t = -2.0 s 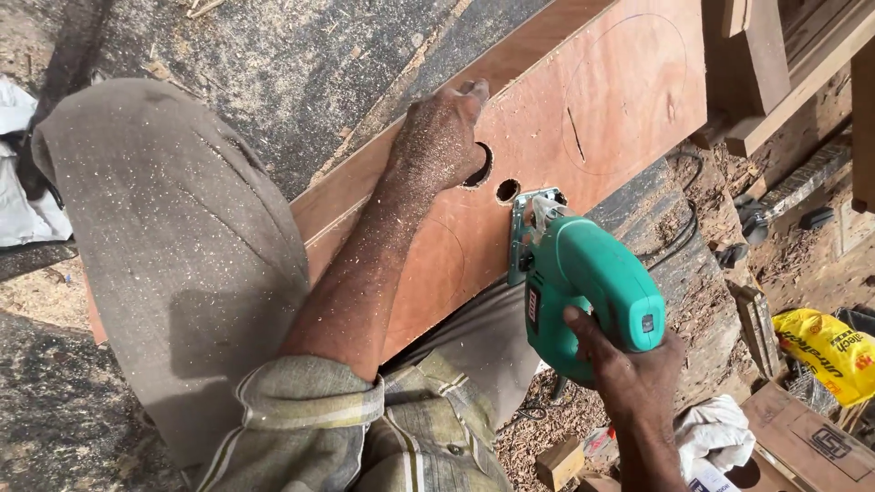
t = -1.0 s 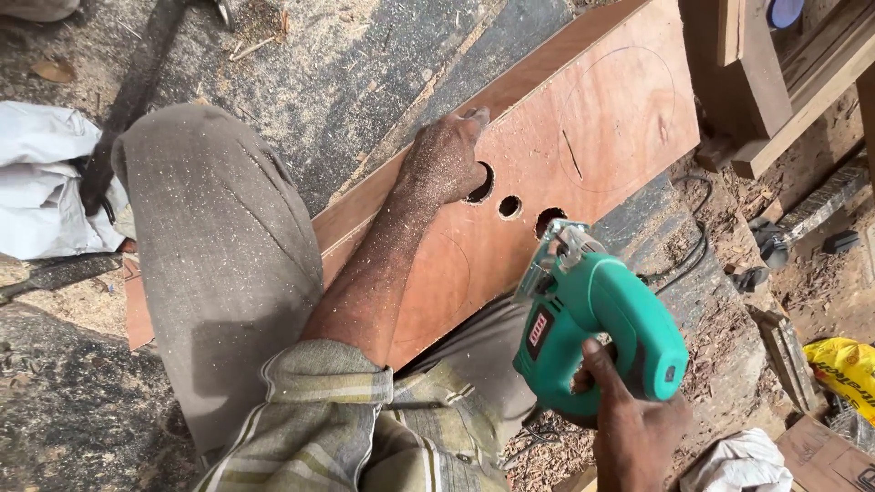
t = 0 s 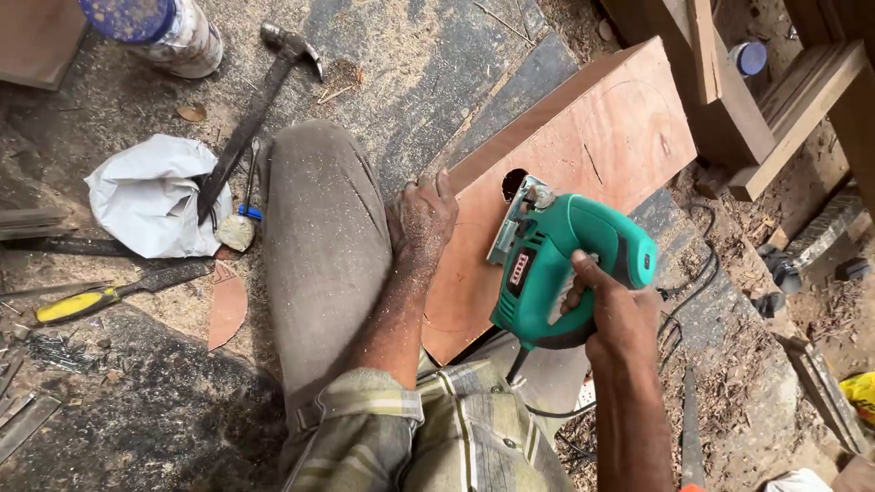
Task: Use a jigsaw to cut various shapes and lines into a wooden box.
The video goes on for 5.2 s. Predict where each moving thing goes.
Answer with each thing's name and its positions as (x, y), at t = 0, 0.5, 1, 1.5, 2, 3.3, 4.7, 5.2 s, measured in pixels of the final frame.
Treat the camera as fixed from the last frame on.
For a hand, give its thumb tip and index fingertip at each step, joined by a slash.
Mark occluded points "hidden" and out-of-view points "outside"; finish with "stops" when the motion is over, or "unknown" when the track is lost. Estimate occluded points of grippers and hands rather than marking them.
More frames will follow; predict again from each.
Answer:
green electric jigsaw: (563, 262) (559, 249) (564, 239) (602, 265) outside outside hidden hidden
plywood box with round holes: (540, 184) (526, 184) (520, 182) (534, 197) (566, 197) (559, 134) (576, 210) (590, 185)
left hand: (444, 172)/(430, 186) (436, 177)/(424, 188) (435, 174)/(426, 185) (435, 161)/(423, 177) (500, 200)/(477, 152) (520, 199)/(517, 123) (554, 268)/(576, 232) unknown
right hand: (577, 262)/(584, 257) (567, 253)/(580, 242) (568, 248)/(579, 243) (605, 284)/(630, 275) outside outside unknown

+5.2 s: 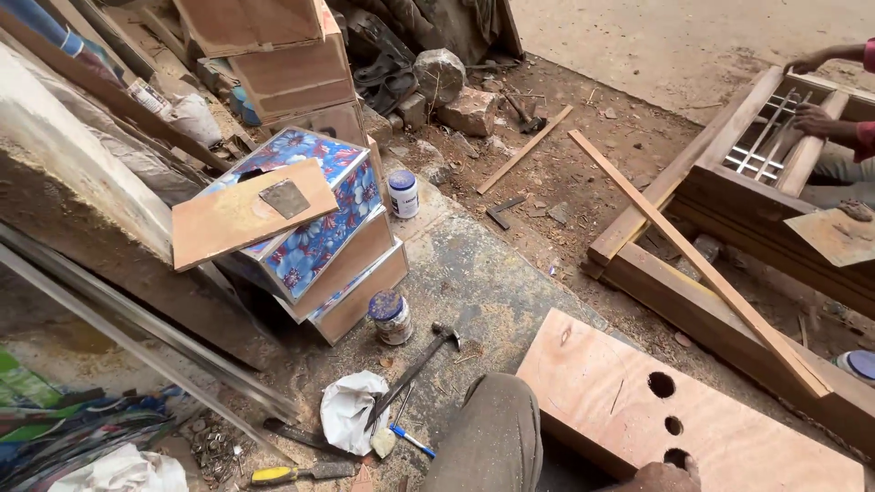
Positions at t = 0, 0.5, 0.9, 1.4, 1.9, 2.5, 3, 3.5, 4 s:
plywood box with round holes: (687, 403) (681, 374) (665, 431) (661, 432) (663, 423) (669, 415) stops

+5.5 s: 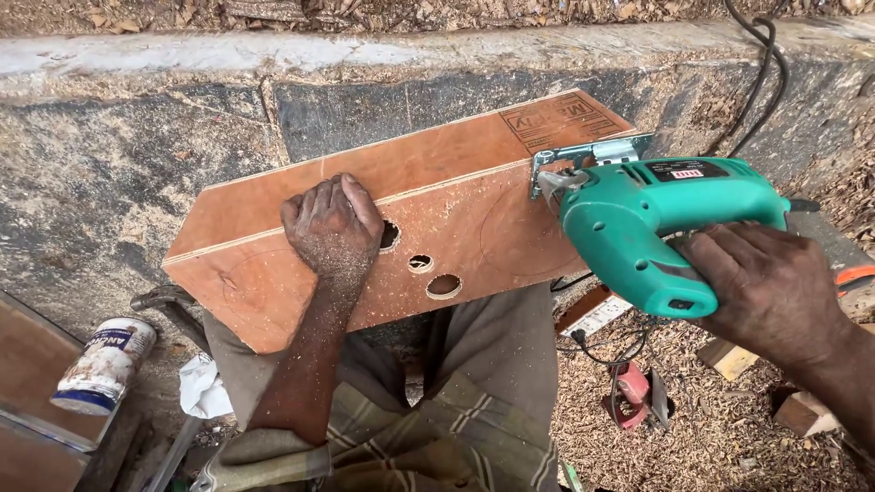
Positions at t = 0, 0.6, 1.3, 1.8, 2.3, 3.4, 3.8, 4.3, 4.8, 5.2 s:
green electric jigsaw: (645, 219) (642, 214) (642, 196) (648, 182) (630, 173) (528, 308) (530, 297) (526, 288) (532, 274) (529, 262)
plywood box with round holes: (417, 239) (418, 241) (414, 246) (391, 181) (394, 82) (368, 149) (373, 145) stops
left hand: (344, 177)/(351, 184) (347, 179)/(351, 185) (385, 234)/(366, 180) (388, 110)/(396, 97) (446, 169)/(381, 136) (320, 193)/(274, 200) (323, 197)/(297, 178) (328, 200)/(300, 185) (327, 196)/(291, 181) (326, 197)/(298, 175)
right hand: (671, 287)/(694, 255) (669, 272)/(675, 242) (673, 272)/(667, 212) (687, 229)/(693, 184) (652, 225)/(687, 206) (538, 367)/(564, 330) (544, 361)/(565, 320) (540, 354)/(561, 312) (550, 353)/(564, 302) (558, 339)/(559, 288)

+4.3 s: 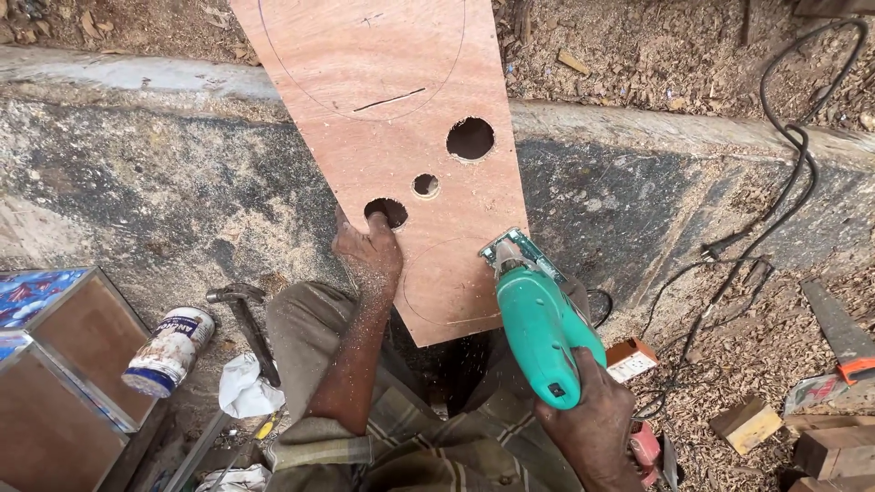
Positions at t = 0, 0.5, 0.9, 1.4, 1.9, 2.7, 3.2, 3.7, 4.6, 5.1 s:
green electric jigsaw: (539, 325) (548, 313) (548, 302) (549, 289) (541, 280) (504, 277) (495, 387) (501, 364) (526, 342) (521, 333)
plywood box with round holes: (425, 175) (430, 173) (429, 176) (436, 175) (443, 167) (420, 168) (467, 277) (456, 288) (435, 293) (432, 292)
left hand: (376, 217)/(350, 199) (376, 214)/(344, 194) (375, 214)/(353, 190) (388, 214)/(350, 186) (396, 212)/(351, 186) (376, 195)/(309, 159) (432, 269)/(406, 229) (355, 329)/(366, 325) (350, 332)/(360, 326) (355, 329)/(360, 320)
right hand: (544, 388)/(569, 351) (555, 387)/(574, 342) (564, 375)/(574, 329) (571, 351)/(580, 305) (566, 341)/(563, 290) (551, 321)/(533, 286) (500, 416)/(521, 399) (520, 404)/(531, 390) (556, 395)/(554, 351) (558, 388)/(552, 345)

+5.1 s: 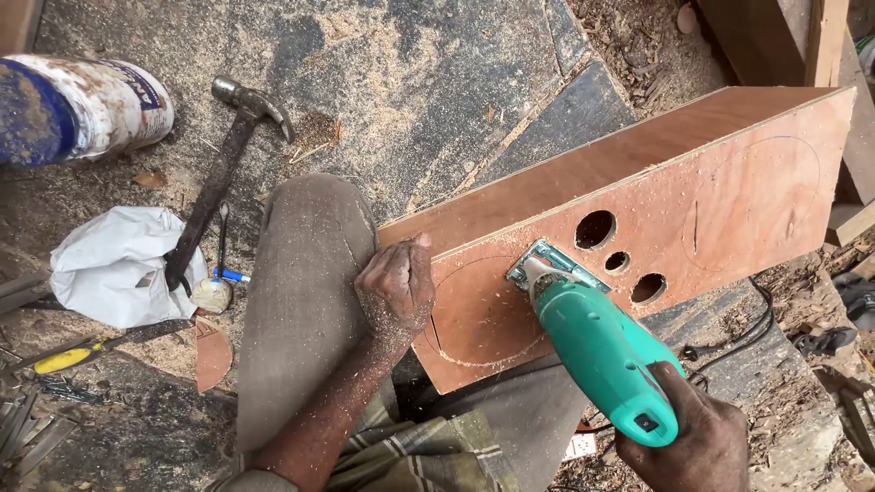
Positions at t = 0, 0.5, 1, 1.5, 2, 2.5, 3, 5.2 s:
green electric jigsaw: (599, 347) (602, 330) (597, 312) (593, 301) (582, 290) (566, 290) (556, 289) hidden
plywood box with round holes: (610, 243) (595, 242) (577, 237) (572, 240) (563, 254) (560, 257) (554, 261) (594, 173)
left hand: (421, 242)/(421, 239) (417, 243)/(420, 242) (409, 244)/(414, 244) (405, 245)/(410, 256) (409, 248)/(415, 250) (406, 240)/(413, 253) (409, 239)/(418, 245) (572, 211)/(564, 162)
right hand: (624, 419)/(647, 367) (637, 409)/(648, 344) (636, 388)/(638, 326) (628, 368)/(636, 325) (631, 354)/(627, 313) (604, 340)/(599, 304) (581, 342)/(578, 307) unknown

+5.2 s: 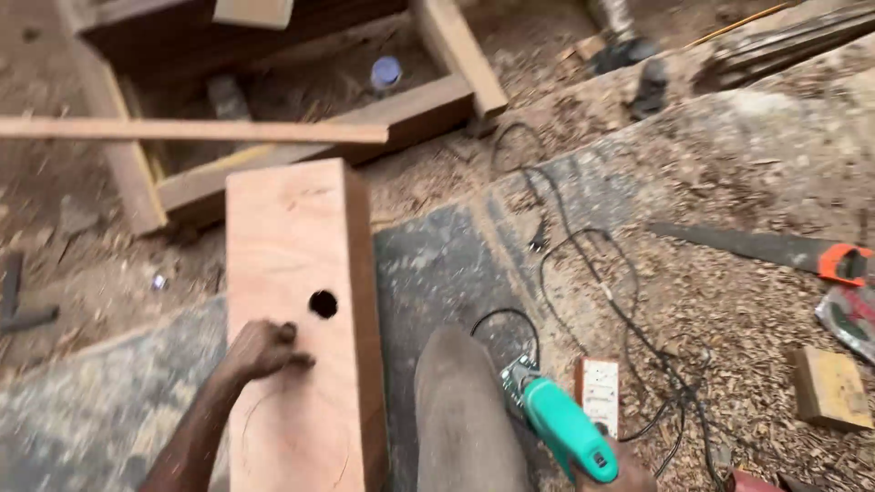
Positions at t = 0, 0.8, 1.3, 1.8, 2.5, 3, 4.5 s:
green electric jigsaw: hidden hidden (565, 418) (530, 400) (444, 433) hidden (459, 414)
plywood box with round holes: (301, 335) (317, 342) (328, 346) (338, 353) (322, 344) (322, 343) (331, 340)

